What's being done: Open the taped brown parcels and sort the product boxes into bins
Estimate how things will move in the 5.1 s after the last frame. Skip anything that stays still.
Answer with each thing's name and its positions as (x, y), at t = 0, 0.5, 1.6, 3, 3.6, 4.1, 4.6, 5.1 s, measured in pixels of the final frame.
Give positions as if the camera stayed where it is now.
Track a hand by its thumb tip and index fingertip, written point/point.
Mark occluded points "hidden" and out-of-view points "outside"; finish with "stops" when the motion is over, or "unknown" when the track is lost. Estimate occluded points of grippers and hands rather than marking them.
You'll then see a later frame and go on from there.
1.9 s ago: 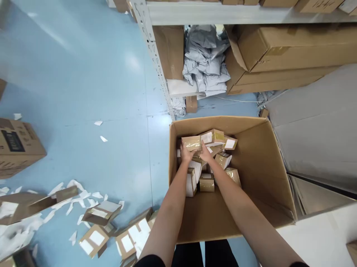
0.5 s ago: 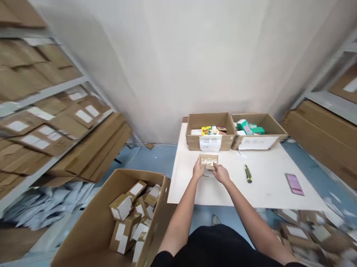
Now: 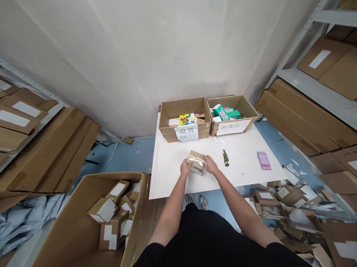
small taped brown cardboard parcel: (196, 161) (196, 162) (204, 157) (206, 159) (208, 158) (206, 159) (203, 159) (203, 157)
black and yellow utility knife: (226, 158) (226, 158) (225, 158) (207, 154) (217, 169) (220, 155) (220, 154) (222, 167)
left hand: (192, 161)/(189, 160) (191, 154)/(191, 153) (200, 163)/(197, 149) (207, 166)/(201, 152) (207, 165)/(201, 152) (208, 167)/(200, 158) (207, 167)/(207, 160) (209, 164)/(207, 156)
right hand: (205, 163)/(204, 155) (199, 161)/(201, 150) (228, 157)/(228, 151) (207, 156)/(205, 151) (221, 175)/(217, 168) (214, 159)/(221, 152) (219, 150)/(221, 151) (220, 158)/(222, 163)

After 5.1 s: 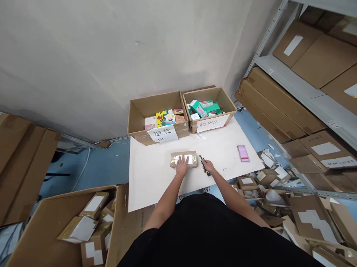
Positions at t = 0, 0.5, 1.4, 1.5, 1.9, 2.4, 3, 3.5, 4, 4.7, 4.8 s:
black and yellow utility knife: (205, 165) (204, 169) (193, 146) (198, 151) (193, 150) (198, 159) (203, 161) (194, 154) (199, 162) (194, 157) (193, 157)
left hand: (190, 165)/(188, 157) (190, 166)/(188, 158) (179, 167)/(180, 160) (179, 167)/(182, 157) (180, 170)/(179, 160) (182, 164)/(179, 157) (182, 164)/(179, 157) (182, 164)/(179, 157) (182, 165)/(180, 157) (188, 173)/(181, 164) (183, 171)/(174, 163)
right hand: (201, 159)/(203, 163) (200, 164)/(202, 167) (187, 149)/(192, 147) (190, 153)/(194, 152) (186, 155)/(192, 151) (193, 155)/(197, 158) (196, 158)/(200, 161) (193, 157)/(194, 156) (196, 162)/(198, 164) (190, 154)/(193, 156) (190, 152)/(191, 156)

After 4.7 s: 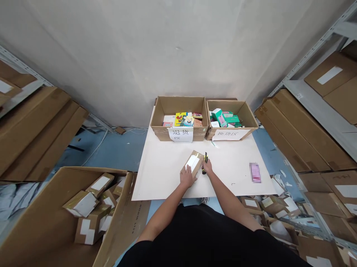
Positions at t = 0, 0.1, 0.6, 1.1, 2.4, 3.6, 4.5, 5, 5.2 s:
small taped brown cardboard parcel: (194, 164) (190, 163) (186, 161) (178, 160) (185, 162) (189, 164) (190, 164) (193, 165) (188, 162)
black and yellow utility knife: (205, 162) (204, 162) (195, 168) (186, 170) (189, 174) (205, 161) (210, 175) (204, 173) (204, 158)
left hand: (196, 177)/(190, 166) (191, 173)/(184, 163) (182, 171)/(179, 164) (177, 165)/(174, 153) (183, 169)/(180, 156) (191, 171)/(185, 165) (193, 170)/(191, 161) (187, 162)/(187, 156) (182, 166)/(180, 161)
right hand: (202, 159)/(204, 161) (202, 156)/(202, 161) (194, 161)/(194, 165) (184, 164)/(184, 167) (192, 178)/(190, 172) (198, 162)/(204, 158) (204, 167)/(206, 172) (199, 169)/(203, 171) (196, 159)/(202, 160)

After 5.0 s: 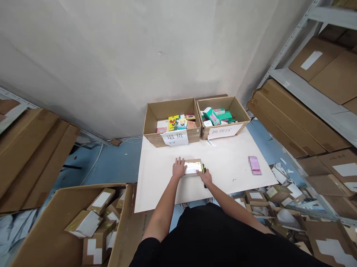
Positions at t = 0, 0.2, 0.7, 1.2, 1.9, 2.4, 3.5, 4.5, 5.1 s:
small taped brown cardboard parcel: (192, 168) (187, 166) (192, 165) (192, 165) (191, 165) (193, 165) (194, 169) (196, 171) (179, 170)
black and yellow utility knife: (204, 174) (202, 159) (204, 171) (212, 166) (214, 175) (220, 165) (226, 162) stops
white translucent wrapping sheet: hidden hidden hidden hidden hidden hidden (194, 167) (195, 168) (179, 168)
left hand: (186, 166)/(184, 159) (181, 170)/(179, 166) (188, 173)/(193, 162) (194, 172)/(192, 163) (195, 172)/(193, 163) (188, 167)/(185, 159) (187, 172)/(187, 173) (196, 188)/(195, 180) (182, 188)/(179, 177)
right hand: (198, 170)/(203, 172) (194, 161)/(201, 161) (197, 170)/(203, 171) (208, 158)/(209, 164) (208, 168)/(211, 175) (220, 163)/(222, 160) (196, 172)/(200, 159) (201, 164)/(201, 154) (185, 161)/(184, 153)

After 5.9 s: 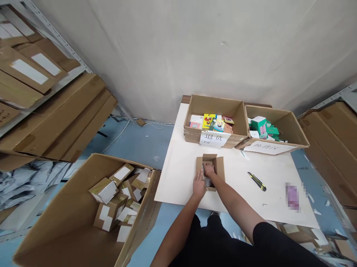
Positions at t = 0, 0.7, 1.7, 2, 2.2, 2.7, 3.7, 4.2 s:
small taped brown cardboard parcel: (210, 172) (199, 164) (184, 163) stops
green and yellow product box: hidden (225, 172) (218, 173) (217, 173) (217, 173) (217, 173) (229, 169) (240, 151)
white translucent wrapping sheet: (207, 171) (230, 176) (226, 174) (228, 171) (228, 171) (219, 173) (226, 170) (226, 170)
left hand: (207, 189)/(205, 183) (194, 179)/(196, 179) (219, 185)/(221, 181) (227, 180)/(226, 174) (228, 175)/(229, 176) unknown
right hand: (204, 173)/(203, 164) (229, 169)/(226, 166) (227, 189)/(229, 178) (233, 192)/(230, 178) (235, 192)/(231, 178) (237, 194)/(232, 179) (244, 175)/(242, 169) (277, 169)/(269, 158)

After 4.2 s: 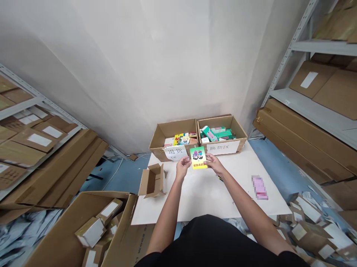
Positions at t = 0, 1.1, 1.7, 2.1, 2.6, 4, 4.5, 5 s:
small taped brown cardboard parcel: (153, 181) (153, 181) (153, 181) (153, 181) (153, 181) (168, 199) (175, 199) (253, 218)
green and yellow product box: (199, 158) (193, 147) (190, 133) (192, 140) (192, 140) (192, 140) (192, 140) hidden
white translucent wrapping sheet: (194, 180) (194, 180) (194, 180) (192, 178) (199, 183) (166, 199) (175, 201) (250, 228)
left hand: (192, 162)/(190, 158) (192, 152)/(191, 146) (180, 134)/(178, 131) (182, 180)/(182, 177) (195, 194)/(196, 188) (167, 219)/(168, 210) (171, 216)/(172, 216) (236, 242)/(239, 242)
right hand: (203, 162)/(203, 156) (194, 154)/(192, 147) (191, 133)/(194, 129) (206, 175)/(204, 173) (203, 189)/(204, 186) (163, 205)/(162, 205) (179, 222)/(180, 211) (257, 264)/(254, 250)

